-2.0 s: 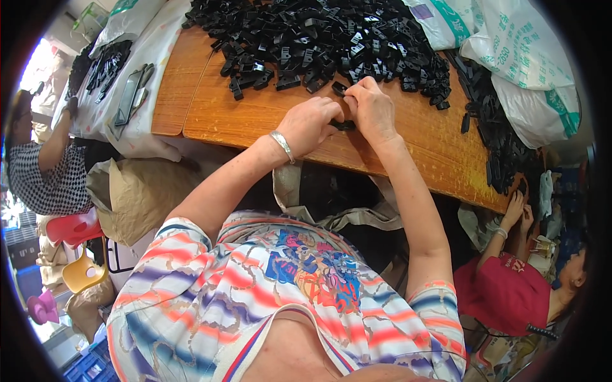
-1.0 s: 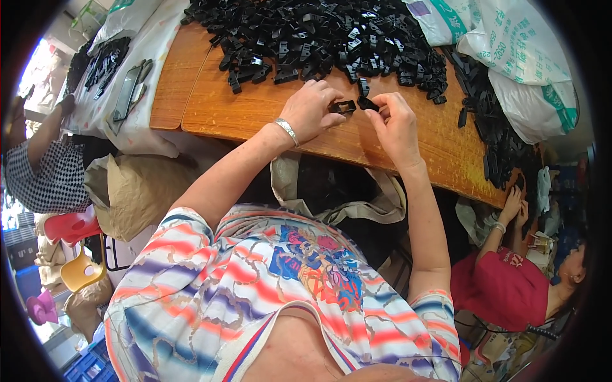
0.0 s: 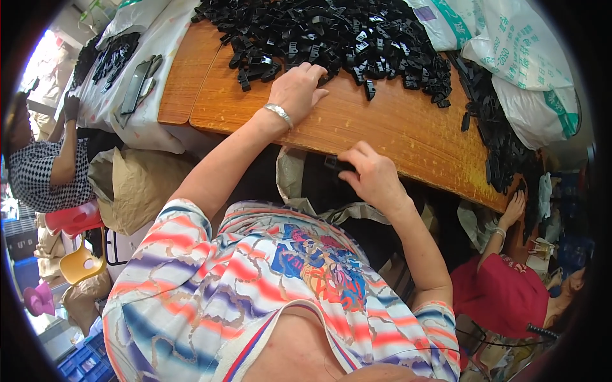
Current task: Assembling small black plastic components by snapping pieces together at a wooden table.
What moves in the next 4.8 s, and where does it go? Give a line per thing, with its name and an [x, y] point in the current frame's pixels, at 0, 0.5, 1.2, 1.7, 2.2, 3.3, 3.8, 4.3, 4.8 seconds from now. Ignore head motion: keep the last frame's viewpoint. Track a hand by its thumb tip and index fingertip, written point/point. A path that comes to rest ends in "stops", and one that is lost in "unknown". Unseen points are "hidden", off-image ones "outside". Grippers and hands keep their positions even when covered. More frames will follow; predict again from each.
small black plastic clip piece: [322, 79] [334, 91] [346, 114] [338, 112] hidden hidden hidden hidden hidden
small black plastic clip piece: [369, 90] [371, 89] [371, 112] [344, 115] hidden hidden hidden hidden hidden
small black plastic clip piece: hidden hidden hidden hidden hidden [343, 102] [336, 100] [343, 129] hidden
small black plastic clip piece: hidden hidden hidden hidden hidden [364, 99] [348, 103] [351, 132] hidden
left hand: [326, 91]/[323, 77] [330, 95]/[330, 84] [337, 115]/[340, 103] [337, 117]/[339, 104] [332, 84]/[328, 68] [333, 101]/[347, 90] [335, 109]/[336, 97] [329, 95]/[341, 86] [339, 83]/[335, 74]
right hand: [346, 170]/[346, 157] [369, 93]/[373, 85] [370, 119]/[374, 109] [348, 121]/[351, 105] [337, 178]/[342, 164] [363, 104]/[369, 95] [347, 105]/[346, 96] [351, 140]/[349, 125] [374, 101]/[377, 90]

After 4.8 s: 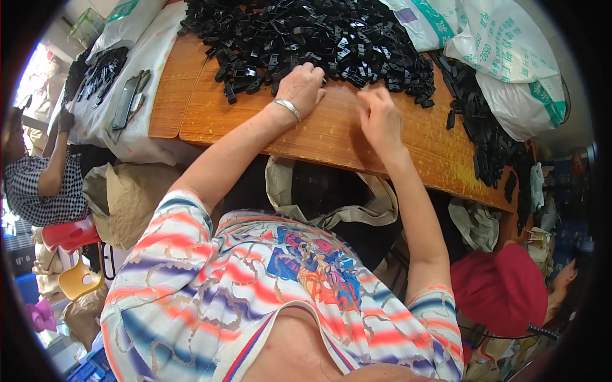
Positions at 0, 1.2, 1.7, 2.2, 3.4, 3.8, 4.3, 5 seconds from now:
small black plastic clip piece: [322, 82] [331, 113] [331, 116] [330, 110] hidden hidden hidden hidden
small black plastic clip piece: hidden [341, 92] [341, 92] [341, 92] [344, 109] [343, 107] [338, 111] [340, 134]
small black plastic clip piece: hidden hidden hidden hidden [356, 96] [355, 110] [348, 113] [347, 137]
left hand: [322, 90]/[318, 81] [326, 119]/[327, 105] [327, 120]/[327, 108] [328, 116]/[326, 107] [338, 114]/[341, 98] [348, 113]/[347, 107] [331, 116]/[335, 100] [331, 119]/[332, 108]
right hand: [358, 106]/[360, 96] [342, 118]/[343, 108] [342, 127]/[342, 112] [341, 126]/[342, 114] [359, 98]/[363, 89] [353, 116]/[353, 107] [349, 118]/[353, 108] [350, 144]/[351, 133]

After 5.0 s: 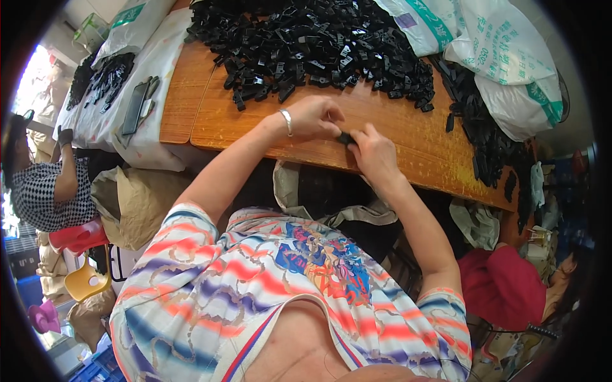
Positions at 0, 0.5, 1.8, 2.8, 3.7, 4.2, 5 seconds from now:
small black plastic clip piece: hidden [329, 90] [334, 116] hidden hidden hidden hidden
small black plastic clip piece: hidden [359, 81] [345, 116] hidden hidden hidden hidden
small black plastic clip piece: hidden hidden hidden [329, 83] [329, 117] [328, 126] [325, 127]
small black plastic clip piece: hidden hidden hidden [346, 82] [361, 118] [356, 123] [336, 129]
left hand: [334, 123]/[335, 112] [321, 93]/[321, 85] [330, 121]/[329, 110] [321, 88]/[327, 76] [326, 121]/[328, 108] [327, 132]/[326, 117] [323, 134]/[322, 117]
right hand: [353, 147]/[353, 137] [358, 92]/[355, 85] [346, 120]/[344, 109] [350, 94]/[345, 85] [362, 122]/[366, 112] [356, 129]/[359, 120] [337, 135]/[338, 123]

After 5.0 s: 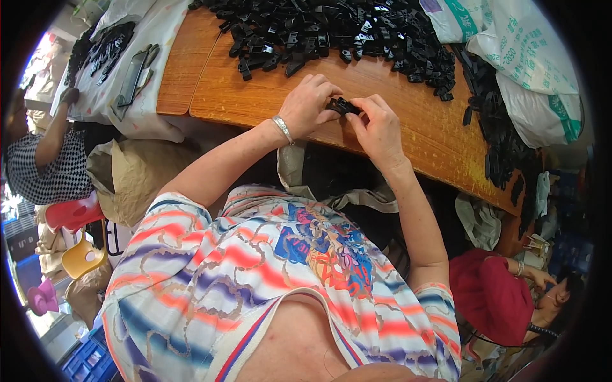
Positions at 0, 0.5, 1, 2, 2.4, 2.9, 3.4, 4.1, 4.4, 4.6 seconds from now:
small black plastic clip piece: [338, 105] [335, 105] [338, 153] hidden hidden hidden hidden hidden hidden hidden
small black plastic clip piece: [350, 108] [345, 108] [345, 157] hidden hidden hidden hidden hidden hidden hidden
small black plastic clip piece: hidden hidden hidden [348, 112] [341, 103] [340, 103] [341, 146] hidden hidden hidden
small black plastic clip piece: hidden hidden hidden [363, 85] [355, 106] [353, 106] [349, 150] hidden hidden hidden
small black plastic clip piece: hidden hidden hidden hidden hidden hidden hidden [356, 51] [366, 76] [369, 97]
left hand: [336, 112]/[336, 94] [333, 113]/[334, 99] [304, 84]/[302, 69] [341, 116]/[348, 98] [335, 108]/[338, 97] [336, 110]/[338, 98] [305, 77]/[312, 69] [343, 106]/[360, 98] [338, 109]/[357, 86] [334, 106]/[340, 88]
right hand: [351, 115]/[353, 102] [349, 113]/[346, 100] [348, 161]/[349, 147] [361, 90]/[371, 83] [353, 112]/[357, 99] [349, 110]/[352, 98] [352, 155]/[352, 141] [355, 53]/[360, 48] [363, 79]/[371, 69] [364, 103]/[375, 97]

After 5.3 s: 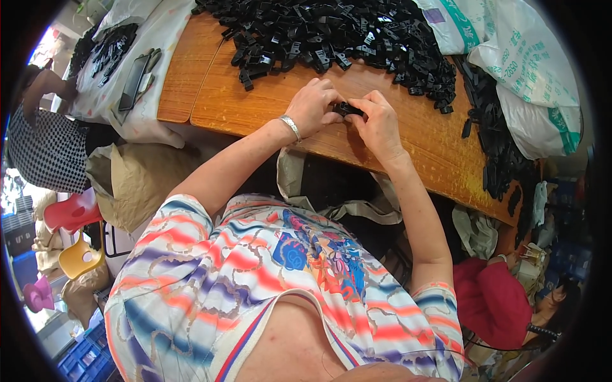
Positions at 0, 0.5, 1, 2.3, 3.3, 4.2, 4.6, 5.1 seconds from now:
small black plastic clip piece: [354, 111] [348, 125] hidden hidden hidden hidden hidden hidden
small black plastic clip piece: hidden hidden [347, 63] [350, 101] hidden hidden hidden hidden
small black plastic clip piece: hidden hidden hidden hidden [340, 64] [362, 100] [359, 98] [343, 155]
small black plastic clip piece: hidden hidden hidden hidden hidden [376, 101] [364, 104] [352, 158]
left hand: [338, 118]/[338, 104] [331, 119]/[339, 106] [336, 80]/[340, 79] [337, 101]/[341, 90] [331, 62]/[341, 50] [355, 98]/[363, 89] [355, 103]/[356, 92] [339, 78]/[346, 66]
right hand: [350, 116]/[350, 101] [349, 133]/[350, 115] [388, 113]/[388, 105] [373, 113]/[377, 101] [372, 134]/[375, 122] [375, 108]/[380, 98] [371, 108]/[367, 97] [354, 158]/[356, 146]

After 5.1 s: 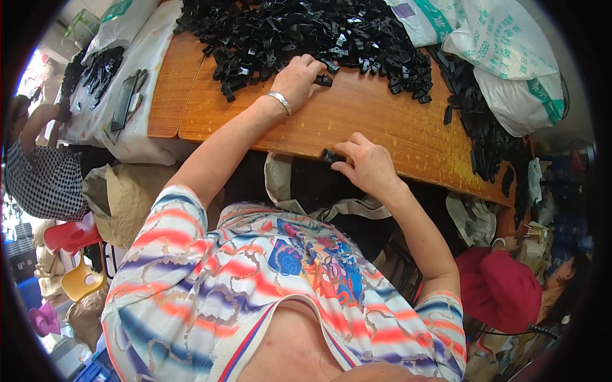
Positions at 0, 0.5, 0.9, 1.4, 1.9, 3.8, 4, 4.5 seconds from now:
small black plastic clip piece: [323, 81] [340, 94] [338, 102] [332, 100] [329, 100] [351, 93] [350, 96] [334, 149]
small black plastic clip piece: hidden [365, 69] [364, 103] [346, 101] [336, 104] [359, 96] [358, 101] [339, 152]
left hand: [319, 83]/[324, 71] [332, 96]/[333, 89] [331, 108]/[333, 100] [326, 105]/[327, 93] [328, 105]/[328, 95] [348, 98]/[349, 84] [353, 104]/[353, 87] [338, 157]/[343, 145]
right hand: [340, 159]/[341, 147] [360, 71]/[369, 67] [368, 97]/[366, 95] [345, 106]/[346, 94] [340, 108]/[339, 99] [354, 105]/[358, 92] [354, 107]/[359, 94] [368, 115]/[371, 112]

